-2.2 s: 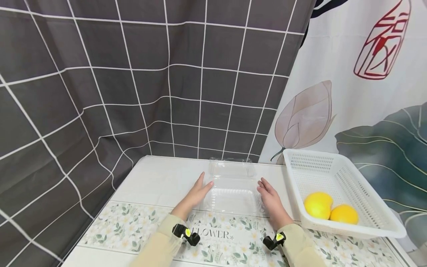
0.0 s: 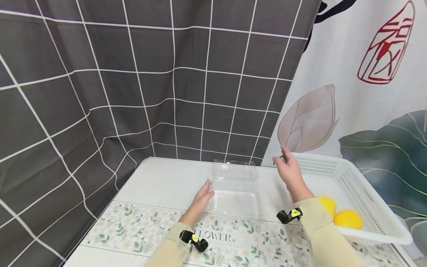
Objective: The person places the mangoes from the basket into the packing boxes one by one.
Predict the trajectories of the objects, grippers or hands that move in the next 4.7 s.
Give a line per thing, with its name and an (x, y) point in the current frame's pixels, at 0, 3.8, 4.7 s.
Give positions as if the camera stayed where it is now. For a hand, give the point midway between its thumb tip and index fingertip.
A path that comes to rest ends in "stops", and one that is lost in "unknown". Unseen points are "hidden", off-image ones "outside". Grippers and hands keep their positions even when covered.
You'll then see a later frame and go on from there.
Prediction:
large yellow mango: (327, 207) (314, 183) (287, 172)
right hand: (283, 151) (311, 178) (283, 166)

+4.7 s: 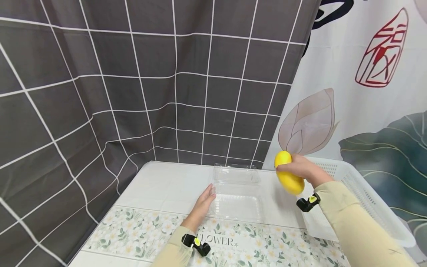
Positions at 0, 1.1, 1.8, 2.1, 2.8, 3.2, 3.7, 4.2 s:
large yellow mango: (288, 174) (250, 193) (239, 201) (240, 200) (241, 205) (240, 204) (236, 204) (229, 205)
right hand: (284, 168) (248, 187) (245, 190) (245, 188) (244, 185) (244, 193) (243, 202) (235, 201)

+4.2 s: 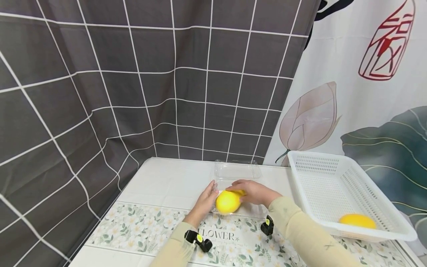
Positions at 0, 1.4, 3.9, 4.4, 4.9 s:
smaller orange-yellow mango: (358, 222) hidden hidden hidden (335, 195)
right hand: (236, 197) (273, 166) unknown

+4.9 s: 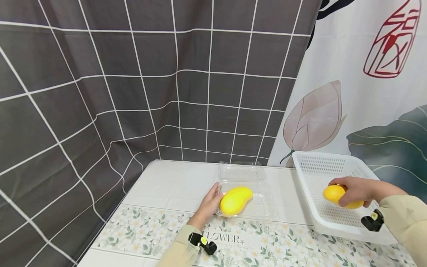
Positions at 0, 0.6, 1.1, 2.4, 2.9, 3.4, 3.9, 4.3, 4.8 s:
smaller orange-yellow mango: (342, 197) (314, 182) (289, 182) (254, 199) (251, 204) (251, 206) stops
right hand: (338, 198) (314, 188) (290, 186) (257, 201) (253, 205) (253, 209) stops

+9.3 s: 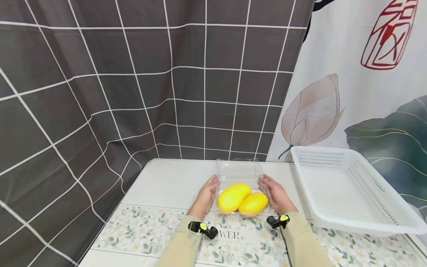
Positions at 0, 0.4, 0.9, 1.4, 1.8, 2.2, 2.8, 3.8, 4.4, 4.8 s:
clear plastic clamshell box: (240, 190) (240, 188) (240, 187) (241, 190) (241, 195) (241, 195) (241, 198) (241, 198) (241, 189) (241, 180)
large yellow mango: (234, 197) (234, 197) (234, 197) (234, 197) (234, 197) (234, 197) (234, 197) (233, 198) (233, 188) (233, 180)
smaller orange-yellow mango: (253, 204) (253, 204) (253, 204) (253, 204) (253, 204) (253, 204) (253, 204) (251, 207) (250, 196) (250, 186)
left hand: (218, 180) (218, 180) (217, 175) (212, 174) (212, 176) (216, 178) (220, 182) (221, 197) (223, 187) (221, 178)
right hand: (267, 178) (266, 177) (270, 172) (275, 171) (274, 176) (272, 178) (268, 182) (269, 198) (269, 187) (271, 178)

